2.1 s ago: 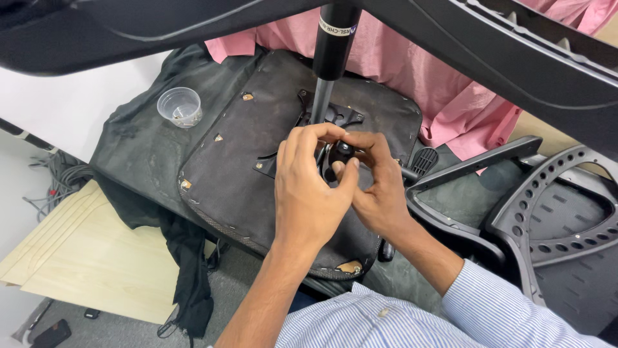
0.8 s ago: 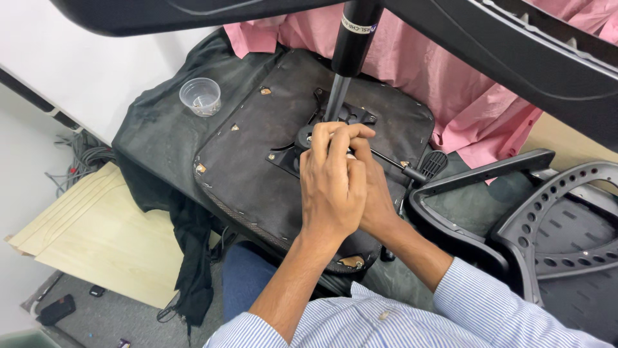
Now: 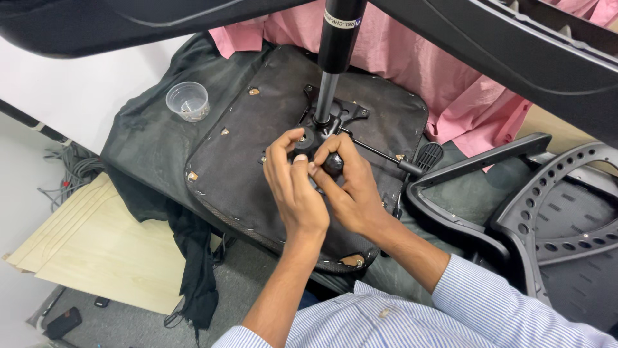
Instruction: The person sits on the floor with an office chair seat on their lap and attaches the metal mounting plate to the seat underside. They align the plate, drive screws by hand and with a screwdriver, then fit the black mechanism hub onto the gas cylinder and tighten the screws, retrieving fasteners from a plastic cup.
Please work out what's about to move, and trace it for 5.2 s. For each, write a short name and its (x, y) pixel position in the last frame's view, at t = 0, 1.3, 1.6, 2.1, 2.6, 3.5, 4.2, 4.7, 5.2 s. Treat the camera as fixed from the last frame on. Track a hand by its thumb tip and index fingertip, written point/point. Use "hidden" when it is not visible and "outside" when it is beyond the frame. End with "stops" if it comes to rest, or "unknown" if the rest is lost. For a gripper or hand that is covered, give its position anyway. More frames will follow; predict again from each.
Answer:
black-handled screwdriver: (332, 165) (338, 147) (339, 145) (342, 142) (343, 145) (330, 152) (341, 153) (344, 148) (344, 142)
left hand: (301, 160)/(303, 136) (331, 191)/(323, 185) stops
right hand: (311, 168)/(321, 160) (343, 118)/(328, 122) (330, 130)/(332, 128) (353, 118)/(333, 118) (344, 119)/(344, 116) (326, 145)/(314, 140) (357, 131)/(329, 124) (342, 128)/(347, 128) (360, 116)/(337, 126)

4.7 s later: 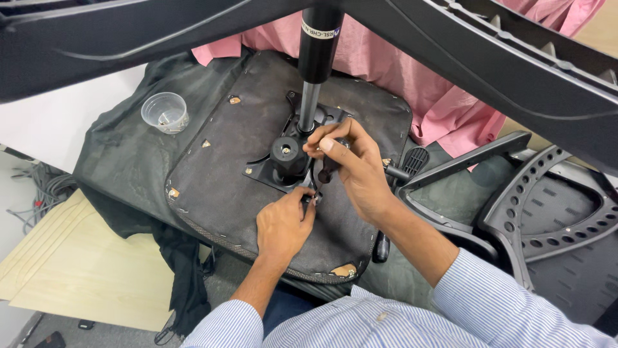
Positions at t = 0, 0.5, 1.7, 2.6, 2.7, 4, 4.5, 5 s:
left hand: (315, 203)/(310, 196) (317, 202)/(310, 196) (315, 202)/(308, 195) (318, 202)/(308, 195) (317, 202)/(308, 195) (322, 194)/(313, 183) (323, 188)/(323, 189) (324, 186)/(327, 187)
right hand: (327, 143)/(332, 142) (344, 130)/(321, 140) (334, 134)/(314, 138) (333, 135)/(317, 139) (334, 135)/(321, 136) (321, 154)/(323, 144) (313, 155)/(318, 149) (328, 143)/(308, 152)

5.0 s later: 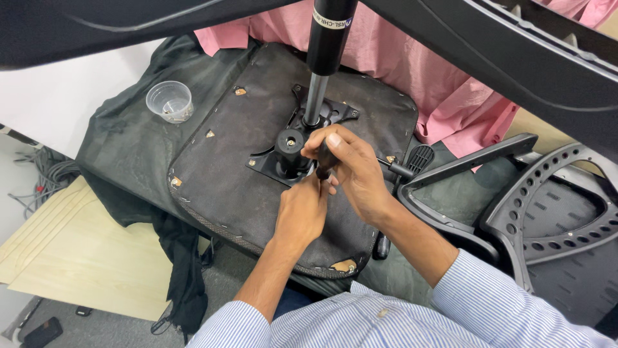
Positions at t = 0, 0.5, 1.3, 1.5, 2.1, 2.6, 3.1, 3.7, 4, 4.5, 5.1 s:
black-handled screwdriver: (325, 159) (332, 160) (322, 161) (326, 161) (341, 154) (337, 158) (337, 155) (330, 149) (338, 150) (353, 150) hidden
left hand: (327, 179)/(331, 181) (328, 184)/(323, 183) (322, 193)/(320, 188) (321, 194)/(319, 188) (321, 192)/(316, 182) (321, 192)/(318, 181) (322, 192)/(318, 184) (349, 144)/(339, 122) (350, 138)/(359, 122) (371, 141)/(361, 141) (351, 132)/(365, 132)
right hand: (335, 135)/(314, 144) (316, 151)/(324, 146) (320, 153)/(314, 143) (318, 157)/(326, 147) (359, 131)/(335, 135) (328, 148)/(340, 141) (349, 137)/(331, 140) (325, 151)/(316, 147) (322, 178)/(327, 149) (329, 197)/(332, 190) (325, 202)/(332, 191)

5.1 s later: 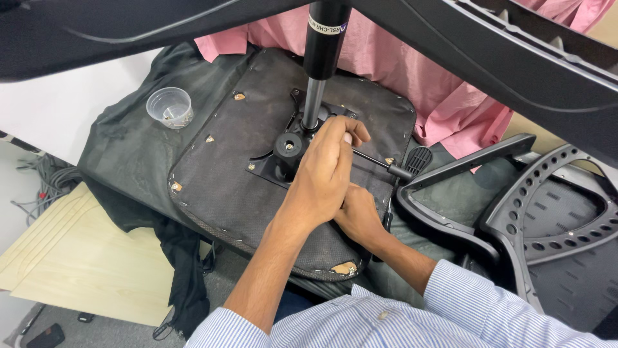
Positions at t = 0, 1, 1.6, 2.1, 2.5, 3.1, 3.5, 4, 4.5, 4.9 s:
black-handled screwdriver: hidden (319, 138) (333, 145) (347, 151) (351, 154) (355, 148) (353, 156) (349, 152) (361, 151) (363, 159)
left hand: (348, 136)/(361, 136) (334, 130)/(344, 122) (356, 131)/(359, 132) (369, 149)/(371, 142) (375, 147)/(361, 145) (356, 134)/(366, 137) (376, 156)/(359, 148) (370, 143)/(363, 150) (370, 141)/(373, 138) (385, 158)/(365, 147)
right hand: (325, 205)/(331, 194) (319, 202)/(318, 191) (324, 204)/(332, 196) (324, 204)/(328, 193) (324, 202)/(329, 194) (324, 206)/(333, 200) (325, 201)/(328, 193) (323, 205)/(329, 192) (322, 203)/(328, 191) (325, 199)/(329, 187)

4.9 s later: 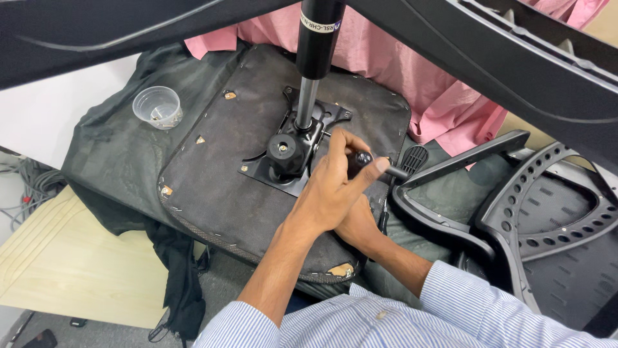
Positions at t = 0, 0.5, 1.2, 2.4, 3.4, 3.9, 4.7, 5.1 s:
black-handled screwdriver: (359, 162) (341, 156) (314, 148) (347, 150) (340, 180) (322, 173) stops
left hand: (382, 162)/(361, 150) (352, 135)/(361, 146) (311, 140)/(329, 126) (365, 151)/(363, 148) (361, 184)/(349, 185) (331, 191)/(325, 173) (185, 143)/(176, 127) (181, 130)/(172, 126)
right hand: (321, 201)/(325, 189) (321, 209)/(328, 202) (313, 202)/(317, 192) (316, 205)/(324, 201) (354, 165)/(332, 150) (316, 181)/(304, 160) (317, 176)/(309, 153) (306, 182)/(300, 161)

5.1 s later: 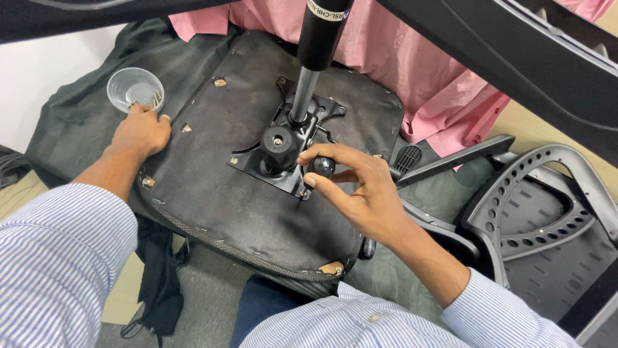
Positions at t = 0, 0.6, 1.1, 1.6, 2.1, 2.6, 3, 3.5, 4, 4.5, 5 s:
black-handled screwdriver: (322, 169) (325, 161) (366, 157) (357, 177) (319, 214) (323, 213) (324, 211) (323, 207) (333, 194) (367, 205) (371, 200)
clear plastic cup of screws: (135, 92) (158, 107) (206, 176) (220, 186) (291, 225) (301, 224) (304, 219) (305, 218) (294, 217) (197, 173) (190, 143)
small metal screw: hidden hidden hidden hidden hidden hidden hidden hidden (308, 205) (349, 173) (353, 177)
left hand: (166, 116)/(155, 111) (175, 131)/(174, 122) (225, 205)/(214, 193) (240, 208)/(195, 169) (307, 244)/(277, 195) (317, 242)/(295, 195) (319, 241)/(297, 191) (321, 240)/(298, 190) (306, 240)/(273, 190) (222, 187)/(163, 164) (211, 179)/(160, 158)
right hand: (307, 179)/(301, 156) (314, 164)/(314, 139) (366, 138)/(361, 124) (322, 177)/(324, 171) (296, 236)/(291, 206) (313, 232)/(309, 215) (313, 227)/(313, 214) (311, 221)/(310, 212) (313, 204)/(310, 195) (355, 169)/(347, 163) (363, 174)/(360, 138)

